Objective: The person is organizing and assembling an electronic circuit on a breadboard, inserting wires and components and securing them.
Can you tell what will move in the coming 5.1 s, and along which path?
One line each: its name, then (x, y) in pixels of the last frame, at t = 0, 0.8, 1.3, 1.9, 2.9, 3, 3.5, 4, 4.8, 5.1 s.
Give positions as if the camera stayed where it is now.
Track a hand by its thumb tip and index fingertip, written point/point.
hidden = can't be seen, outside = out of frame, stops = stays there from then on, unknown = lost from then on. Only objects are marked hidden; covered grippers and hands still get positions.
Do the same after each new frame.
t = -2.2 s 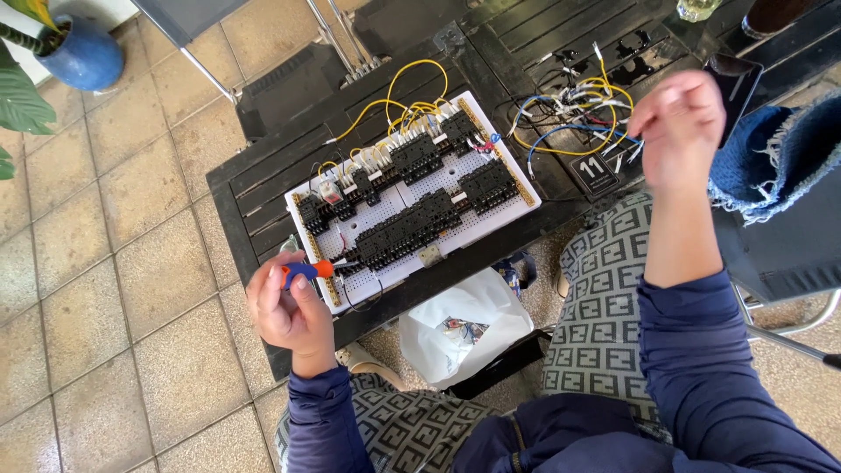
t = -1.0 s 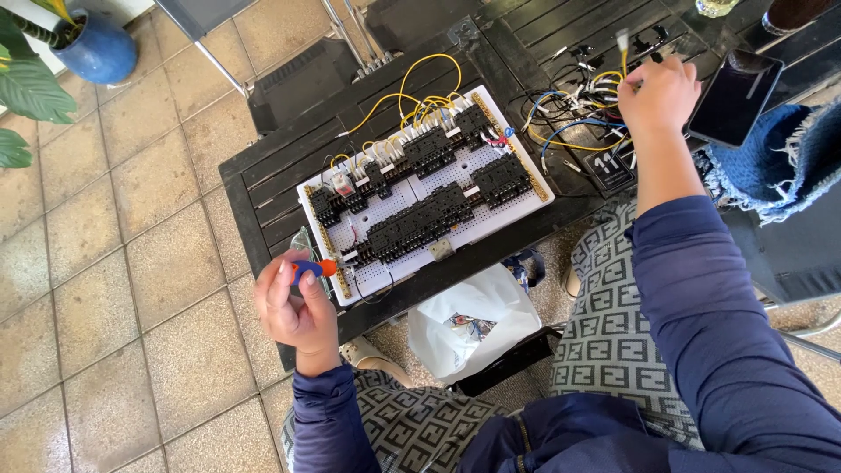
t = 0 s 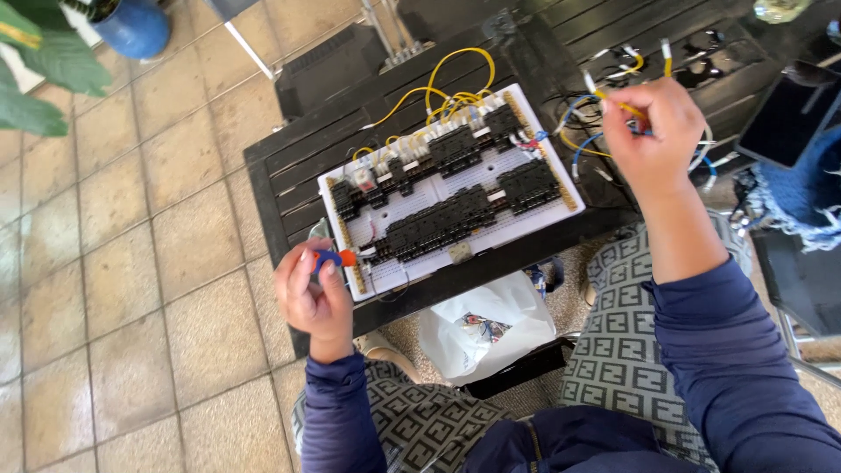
blue and orange screwdriver: (334, 259) (319, 262) (313, 268) (314, 271) (307, 251) (311, 251) (315, 257) (320, 264) (335, 262) (325, 261)
short yellow wire with white ends: (633, 110) (447, 247) (447, 251) (445, 251) (448, 250) (448, 251) (450, 249) (436, 251) (434, 252) (435, 244)
left hand: (326, 267)/(307, 254) (318, 263)/(300, 244) (297, 271)/(300, 241) (305, 271)/(306, 243) (322, 253)/(317, 230) (326, 251)/(323, 228) (321, 254)/(307, 217) (322, 256)/(315, 223) (353, 254)/(335, 230) (344, 251)/(317, 224)
right hand: (612, 92)/(614, 101) (390, 279)/(392, 282) (392, 282)/(390, 283) (388, 279)/(386, 282) (388, 278)/(387, 281) (389, 278)/(387, 281) (392, 277)/(390, 278) (382, 279)/(377, 283) (380, 281)/(382, 287) (383, 276)/(383, 277)

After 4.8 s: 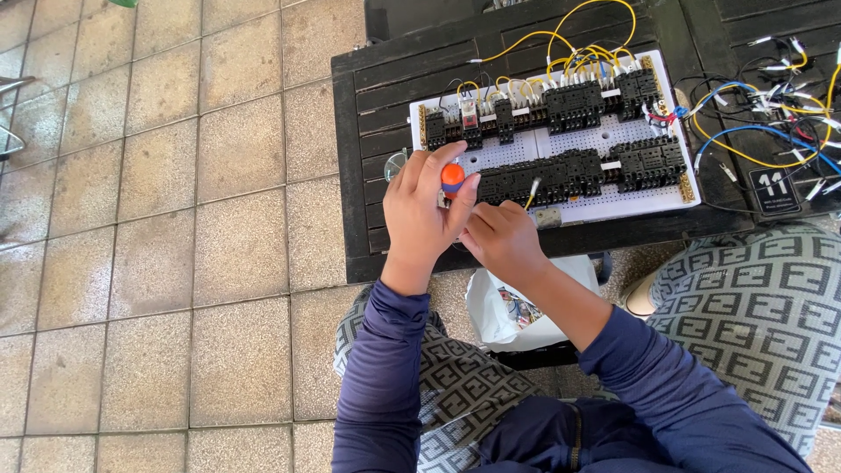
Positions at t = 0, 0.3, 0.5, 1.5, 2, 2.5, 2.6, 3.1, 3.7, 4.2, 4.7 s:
blue and orange screwdriver: (452, 180) (448, 174) (450, 172) (432, 170) (437, 180) (434, 181) (438, 182) stops
short yellow wire with white ends: (528, 205) (532, 197) (530, 196) (527, 201) (520, 201) (517, 202) (517, 201) (515, 201) (513, 200) (519, 199) (511, 200)
left hand: (475, 176)/(461, 145) (468, 170)/(457, 131) (455, 174)/(456, 128) (439, 174)/(440, 132) (458, 166)/(447, 143) (455, 168)/(442, 143) (455, 170)/(447, 143) (446, 173)/(448, 140) (467, 168)/(447, 141) (465, 168)/(447, 142) (460, 169)/(449, 145)
right hand: (465, 221)/(467, 226) (470, 216)/(470, 217) (471, 216)/(469, 213) (469, 213)/(467, 219) (466, 214)/(468, 223) (466, 214)/(470, 229) (467, 212)/(473, 232) (466, 214)/(477, 240) (461, 213)/(468, 233) (467, 213)/(468, 224) (464, 212)/(472, 235)

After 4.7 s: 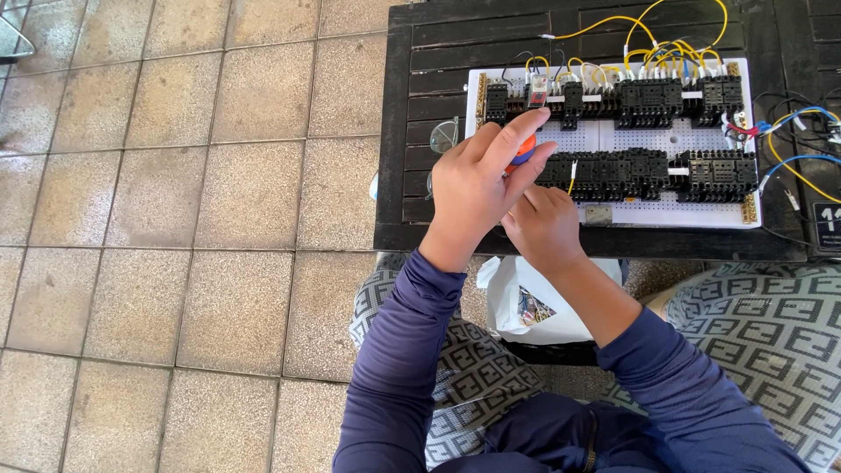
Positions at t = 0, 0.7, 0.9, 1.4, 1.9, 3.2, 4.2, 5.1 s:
left hand: (545, 142)/(545, 112) (541, 144)/(542, 115) (540, 143)/(543, 114) (540, 144)/(540, 114) (533, 139)/(541, 106) (532, 135)/(526, 106) (539, 140)/(535, 111) (529, 138)/(524, 104)

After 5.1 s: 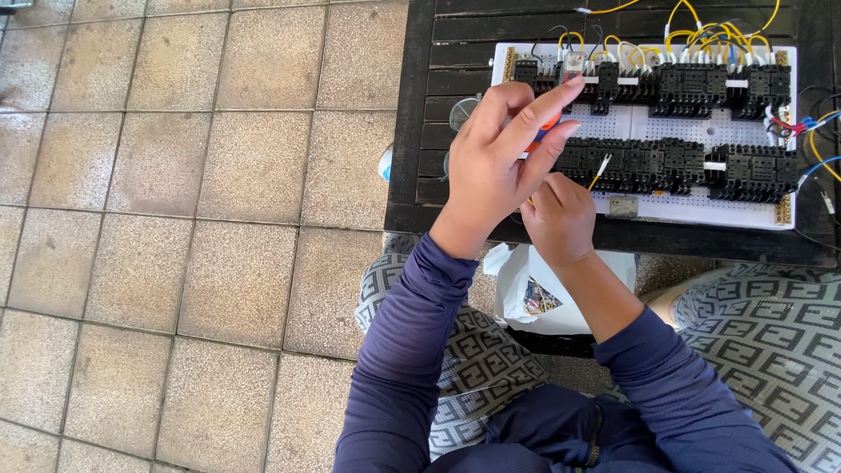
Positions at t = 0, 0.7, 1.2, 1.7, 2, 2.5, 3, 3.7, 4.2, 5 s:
blue and orange screwdriver: (548, 125) (554, 123) (556, 137) (559, 150) (558, 141) (557, 126) (556, 134) (555, 135) (584, 136) (583, 139)
short yellow wire with white ends: (591, 184) (592, 184) (593, 183) (592, 183) (593, 184) (594, 183) (595, 183) (552, 199) (591, 216) (570, 232)
left hand: (567, 122)/(569, 84) (538, 123)/(575, 88) (567, 127)/(593, 99) (591, 141)/(599, 114) (544, 127)/(594, 98) (543, 139)/(579, 88) (577, 127)/(584, 108) (563, 126)/(589, 105) (592, 140)/(608, 103) (582, 150)/(598, 111)
right hand: (544, 181)/(545, 210) (545, 182)/(543, 206) (544, 180)/(539, 199) (543, 181)/(539, 194) (544, 180)/(543, 204) (539, 177)/(543, 200) (544, 180)/(544, 205) (558, 205)/(572, 209) (629, 220)/(622, 215) (596, 213)/(600, 177)

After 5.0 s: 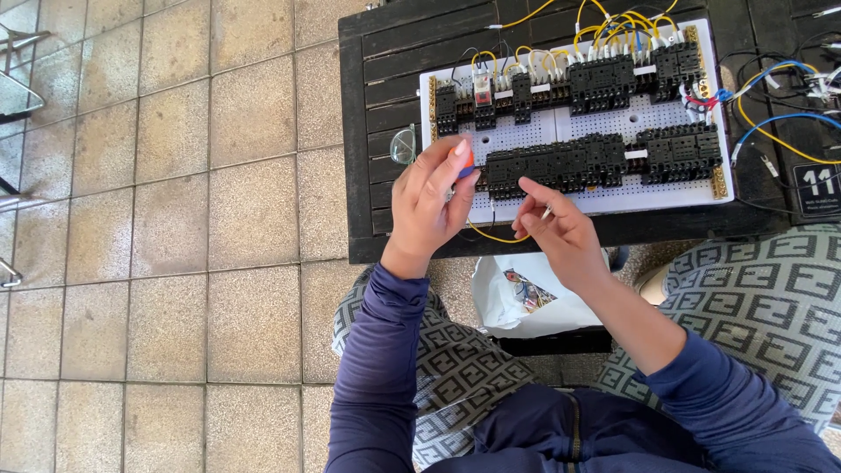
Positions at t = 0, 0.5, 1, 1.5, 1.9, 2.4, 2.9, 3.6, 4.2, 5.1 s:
blue and orange screwdriver: (465, 166) (460, 154) (468, 171) (490, 180) (492, 181) (487, 180) (487, 172) (492, 183) (504, 187) (506, 182)
short yellow wire with white ends: (506, 240) (507, 226) (504, 226) (498, 245) (495, 245) (491, 245) (489, 245) (492, 245) (501, 237) (499, 239)
left hand: (473, 173)/(465, 142) (465, 168)/(454, 131) (476, 181)/(459, 151) (497, 191)/(490, 161) (496, 191)/(491, 164) (490, 188)/(490, 159) (500, 175)/(497, 150) (520, 184)/(501, 162) (509, 184)/(536, 145) (514, 180)/(535, 134)
right hand: (525, 219)/(524, 184) (546, 215)/(543, 180) (541, 205)/(544, 202) (515, 217)/(507, 225) (514, 219)/(505, 226) (509, 218)/(503, 226) (506, 217)/(504, 230) (504, 217)/(504, 233) (507, 214)/(510, 232) (509, 212)/(508, 232)

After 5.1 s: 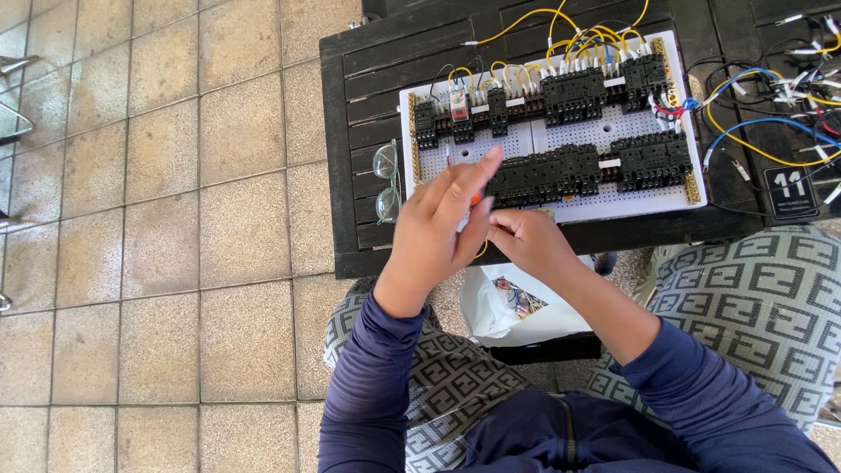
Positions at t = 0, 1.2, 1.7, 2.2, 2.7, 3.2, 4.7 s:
blue and orange screwdriver: (477, 198) hidden hidden (461, 191) (467, 201) (465, 191) (468, 194)
left hand: (486, 196)/(501, 152) (484, 188)/(493, 159) (472, 199)/(494, 155) (464, 193)/(477, 151) (493, 193)/(477, 169) (483, 192)/(474, 151) (456, 192)/(475, 153)
right hand: (491, 224)/(491, 243) (487, 218)/(494, 246) (485, 220)/(504, 250) (488, 219)/(506, 250) (484, 221)/(503, 249) (485, 217)/(497, 244) (478, 224)/(483, 225)

